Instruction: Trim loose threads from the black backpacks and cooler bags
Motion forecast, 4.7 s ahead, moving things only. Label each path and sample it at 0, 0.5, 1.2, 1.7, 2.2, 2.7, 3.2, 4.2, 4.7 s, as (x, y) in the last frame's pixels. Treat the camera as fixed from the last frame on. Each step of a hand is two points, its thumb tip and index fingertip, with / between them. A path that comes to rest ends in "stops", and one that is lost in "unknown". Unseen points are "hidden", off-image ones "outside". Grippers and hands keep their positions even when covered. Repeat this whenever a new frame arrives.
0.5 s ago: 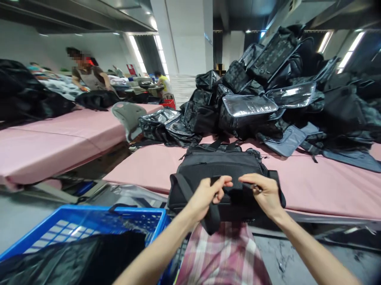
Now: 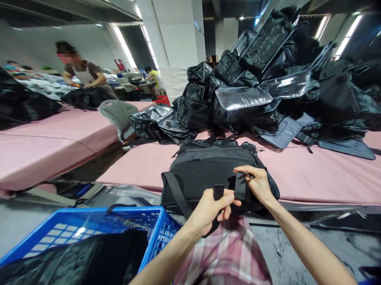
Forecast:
small thread snips: (249, 187) (253, 191) (244, 189) (250, 190) (249, 184) (246, 186) (245, 185) (240, 185) (242, 187)
left hand: (236, 194)/(236, 201) (231, 183)/(233, 189) (230, 186)/(232, 193) (233, 184)/(235, 191) (230, 177)/(230, 185) (234, 180)/(235, 188) (235, 184)/(236, 190) (232, 193)/(233, 190) (228, 186)/(228, 189)
right hand: (246, 177)/(234, 171) (253, 193)/(250, 188) (248, 192)/(244, 187) (242, 185)/(236, 190) (255, 188)/(253, 183) (253, 187)/(250, 185) (253, 187)/(250, 184) (233, 185)/(235, 190) (250, 189)/(247, 184)

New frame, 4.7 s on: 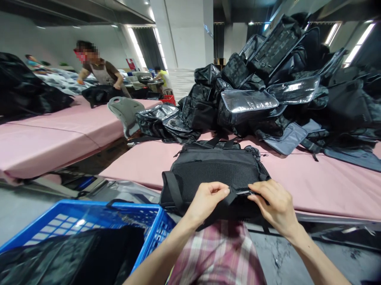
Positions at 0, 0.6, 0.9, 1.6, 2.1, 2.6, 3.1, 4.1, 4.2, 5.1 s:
black camouflage cooler bag: (217, 176) (216, 175) (218, 178) (221, 178) (219, 177) (219, 177) (219, 178) (212, 194) (209, 198) (220, 202)
small thread snips: (245, 192) (244, 192) (245, 193) (253, 204) (239, 194) (242, 195) (242, 195) (272, 203) (274, 208) (288, 201)
left hand: (230, 190)/(231, 194) (236, 194)/(236, 198) (240, 196)/(240, 200) (238, 206)/(242, 214) (233, 194)/(233, 190) (231, 196)/(235, 196) (229, 197)/(234, 196) (195, 174)/(194, 174) (183, 179)/(181, 181) (179, 216)/(178, 208)
right hand: (253, 195)/(251, 190) (253, 196)/(249, 191) (254, 196)/(251, 192) (242, 197)/(239, 200) (246, 196)/(243, 193) (248, 197)/(244, 194) (247, 199)/(244, 194) (272, 203)/(267, 194) (274, 210)/(268, 202) (278, 195)/(277, 195)

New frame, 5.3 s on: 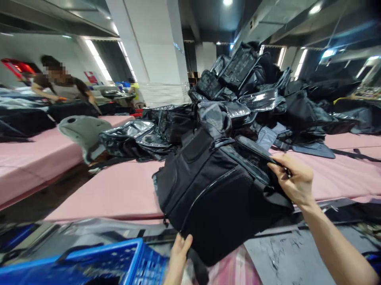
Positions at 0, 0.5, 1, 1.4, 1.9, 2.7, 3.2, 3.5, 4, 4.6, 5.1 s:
black camouflage cooler bag: (220, 190) (226, 176) (227, 179) (224, 180) (223, 181) (221, 181) (221, 180) (221, 181) (221, 180) (225, 179) (195, 186)
small thread snips: (286, 170) (273, 173) (280, 182) (269, 178) (268, 175) (254, 171) (251, 169) (249, 170) (263, 172) (234, 212) (186, 275)
left hand: (198, 238)/(196, 238) (234, 162)/(235, 156) (237, 158)/(231, 162) (236, 158)/(231, 162) (237, 158)/(230, 163) (237, 158)/(230, 163) (236, 159)/(231, 163) (236, 159)/(231, 162) (227, 166)/(225, 159) (192, 154)/(191, 141) (221, 180)/(208, 162)
right hand: (271, 166)/(267, 162) (265, 166)/(262, 161) (284, 185)/(283, 181) (277, 180)/(274, 178) (274, 178)/(273, 177) (261, 173)/(260, 173) (256, 172)/(256, 171) (258, 173)/(257, 173) (272, 170)/(270, 168) (264, 162)/(261, 161) (205, 230)/(192, 207)

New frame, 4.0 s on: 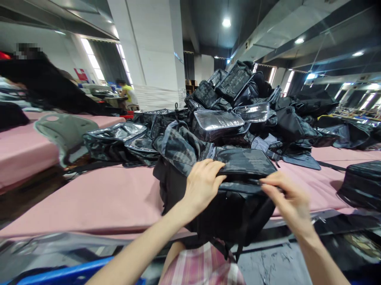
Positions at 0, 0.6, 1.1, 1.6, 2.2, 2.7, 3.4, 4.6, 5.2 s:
black camouflage cooler bag: (215, 190) (219, 188) (190, 196) (187, 216) (186, 218) (187, 219) (190, 219) (174, 201) (162, 216)
small thread snips: (257, 182) (228, 223) outside (233, 198) (216, 188) (231, 172) (243, 181) hidden (227, 198)
left hand: (222, 176)/(220, 168) (186, 161)/(186, 148) (216, 189)/(203, 171) (184, 184)/(186, 172) (190, 187)/(191, 174) (187, 191)/(188, 178) (192, 192)/(192, 180) (112, 224)/(111, 226) (159, 200)/(152, 194)
right hand: (265, 180)/(264, 178) (257, 172)/(254, 170) (199, 244)/(186, 219) (225, 204)/(225, 188) (223, 183)/(223, 182) (231, 172)/(230, 170) (243, 182)/(242, 184) unknown

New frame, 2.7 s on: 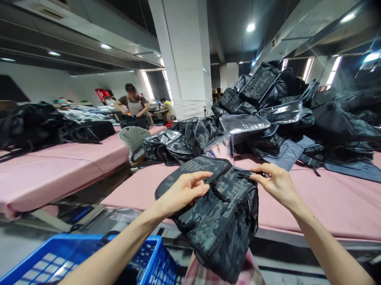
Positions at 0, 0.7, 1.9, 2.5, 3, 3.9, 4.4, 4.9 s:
black camouflage cooler bag: (211, 210) (214, 210) (202, 197) (192, 207) (193, 204) (210, 185) (205, 221) (208, 221)
small thread snips: (253, 173) (266, 184) hidden (250, 201) (249, 199) hidden hidden (273, 264)
left hand: (211, 185)/(213, 176) (216, 187)/(216, 178) (158, 206)/(158, 208) (190, 194)/(185, 188) (122, 223)/(121, 228) (229, 233)/(229, 230) outside (221, 279)/(219, 281)
right hand: (252, 174)/(252, 172) (266, 185)/(265, 187) unknown

